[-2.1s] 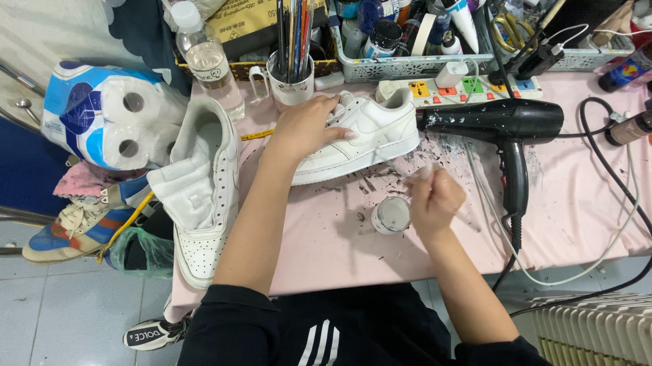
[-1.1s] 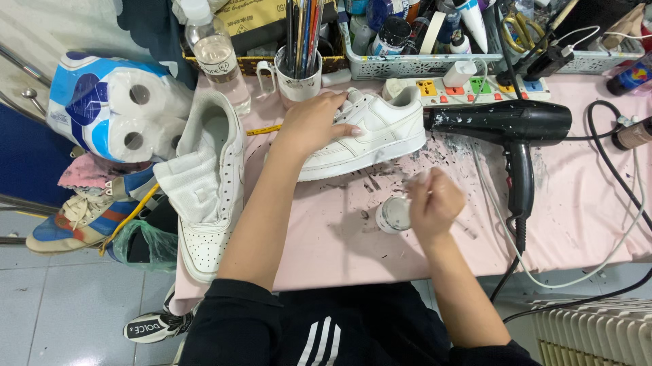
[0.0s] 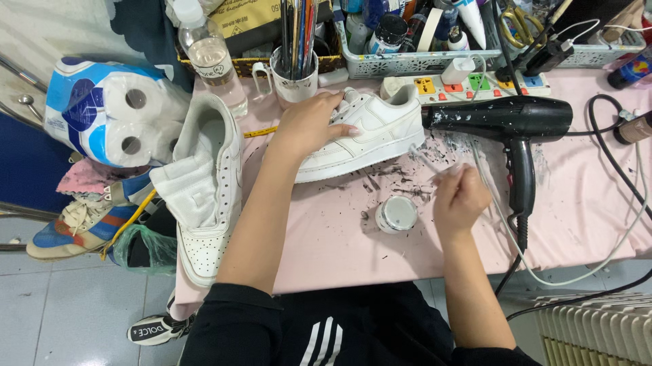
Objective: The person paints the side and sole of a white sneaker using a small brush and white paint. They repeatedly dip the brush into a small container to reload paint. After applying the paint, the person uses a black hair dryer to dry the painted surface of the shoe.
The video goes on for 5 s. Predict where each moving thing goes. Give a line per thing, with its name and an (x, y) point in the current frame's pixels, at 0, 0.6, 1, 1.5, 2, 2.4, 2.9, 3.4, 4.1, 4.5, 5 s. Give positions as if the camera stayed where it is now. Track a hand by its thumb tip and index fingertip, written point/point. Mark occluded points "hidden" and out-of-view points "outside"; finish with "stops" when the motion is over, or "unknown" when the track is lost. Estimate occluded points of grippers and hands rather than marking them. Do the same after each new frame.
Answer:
thin paintbrush: (458, 184) (484, 183) (430, 187) (479, 178) (500, 166) (461, 192) (505, 171) (460, 190) (449, 189) (404, 202) (458, 196)
right hand: (461, 162)/(449, 178) (489, 159)/(474, 174) (437, 171)/(427, 190) (482, 157)/(472, 174) (509, 143)/(492, 157) (454, 163)/(442, 182) (511, 143)/(490, 160) (458, 164)/(449, 184) (447, 158)/(436, 180) (404, 180)/(391, 196) (434, 179)/(445, 198)

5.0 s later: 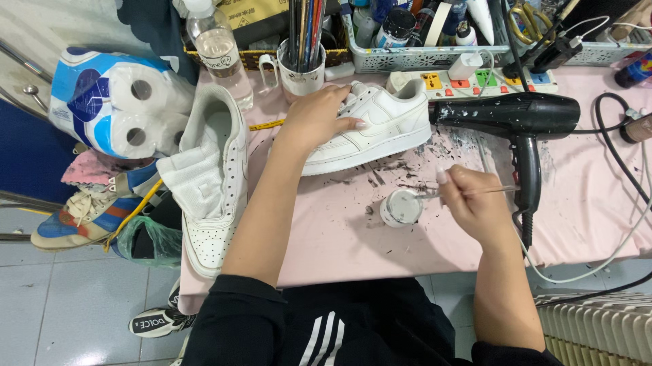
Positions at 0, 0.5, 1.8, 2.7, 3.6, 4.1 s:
thin paintbrush: (464, 192) (441, 195) (423, 185) (379, 213) (391, 228) (372, 227)
right hand: (440, 174)/(451, 194) (417, 182)/(434, 193) (437, 167)/(428, 189) (378, 192)/(376, 210) (379, 202)/(387, 216) (359, 202)/(365, 216)

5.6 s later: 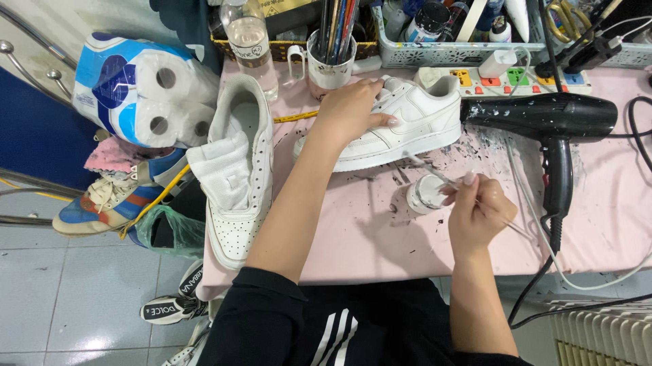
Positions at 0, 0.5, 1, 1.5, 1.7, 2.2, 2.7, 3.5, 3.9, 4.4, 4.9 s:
thin paintbrush: (471, 196) (425, 200) (501, 189) (471, 179) (518, 180) (487, 192) (534, 195) (478, 175) (448, 178) (471, 179) (483, 177)
right hand: (470, 173)/(461, 196) (418, 180)/(416, 207) (491, 165)/(486, 179) (466, 157)/(461, 176) (524, 157)/(511, 176) (459, 175)/(478, 194) (519, 162)/(503, 190) (476, 148)/(466, 170) (445, 154)/(441, 180) (466, 152)/(458, 174) (476, 151)/(469, 173)

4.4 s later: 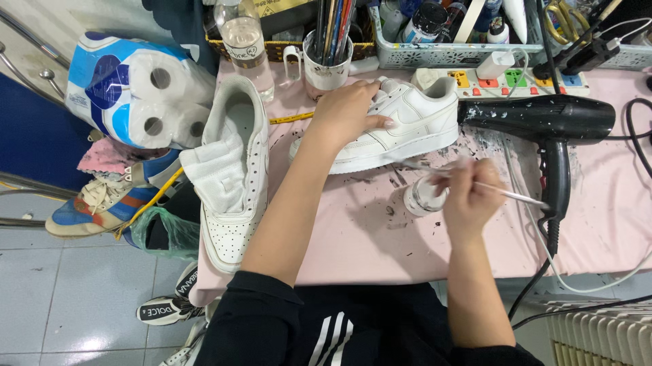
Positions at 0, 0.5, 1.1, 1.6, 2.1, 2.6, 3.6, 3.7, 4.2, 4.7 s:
thin paintbrush: (469, 183) (480, 180) (487, 184) (421, 201) (475, 189) (486, 191) (466, 204) (472, 205) (495, 199) (474, 199)
right hand: (463, 156)/(456, 178) (473, 155)/(467, 177) (489, 159)/(481, 185) (416, 179)/(412, 202) (479, 170)/(470, 182) (488, 167)/(477, 188) (466, 180)/(462, 209) (472, 180)/(466, 209) (509, 182)/(483, 194) (470, 186)/(473, 195)

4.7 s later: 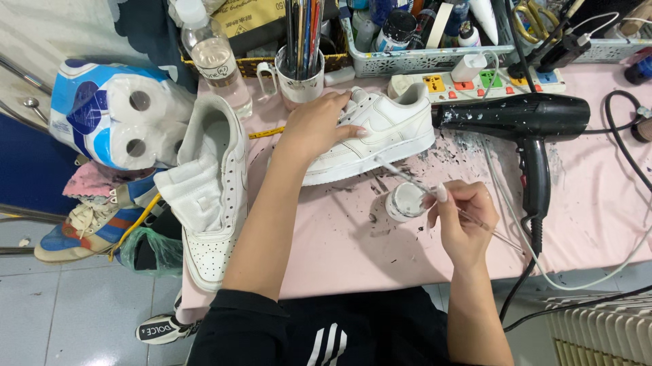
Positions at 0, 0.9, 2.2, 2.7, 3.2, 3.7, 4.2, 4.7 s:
thin paintbrush: (448, 204) (381, 216) (416, 198) (425, 192) (418, 188) (426, 198) (461, 188) (481, 187)
right hand: (444, 192)/(448, 200) (360, 212)/(372, 211) (394, 189)/(399, 189) (399, 182)/(402, 186) (399, 183)/(402, 182) (414, 195)/(418, 192) (444, 181)/(447, 181) (456, 170)/(465, 172)

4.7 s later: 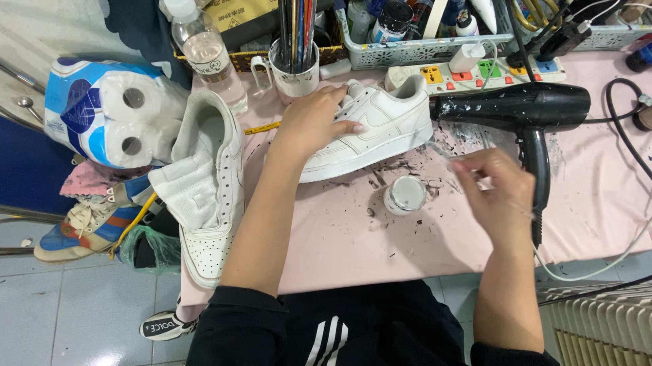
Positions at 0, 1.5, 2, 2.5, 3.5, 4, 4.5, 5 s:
thin paintbrush: (481, 180) (508, 157) (472, 183) (482, 179) (461, 189) (406, 211) (439, 200) (370, 219)
left hand: (362, 134)/(342, 83) (362, 133)/(345, 84) (361, 134)/(344, 88) (361, 133)/(343, 85) (360, 135)/(341, 84) (358, 133)/(342, 86) (358, 134)/(341, 88) (353, 130)/(340, 102)
right hand: (455, 163)/(464, 165) (487, 148)/(492, 148) (459, 176)/(465, 174) (460, 167)/(467, 168) (442, 174)/(453, 179) (389, 206)/(394, 208) (418, 181)/(428, 186) (347, 207)/(357, 209)

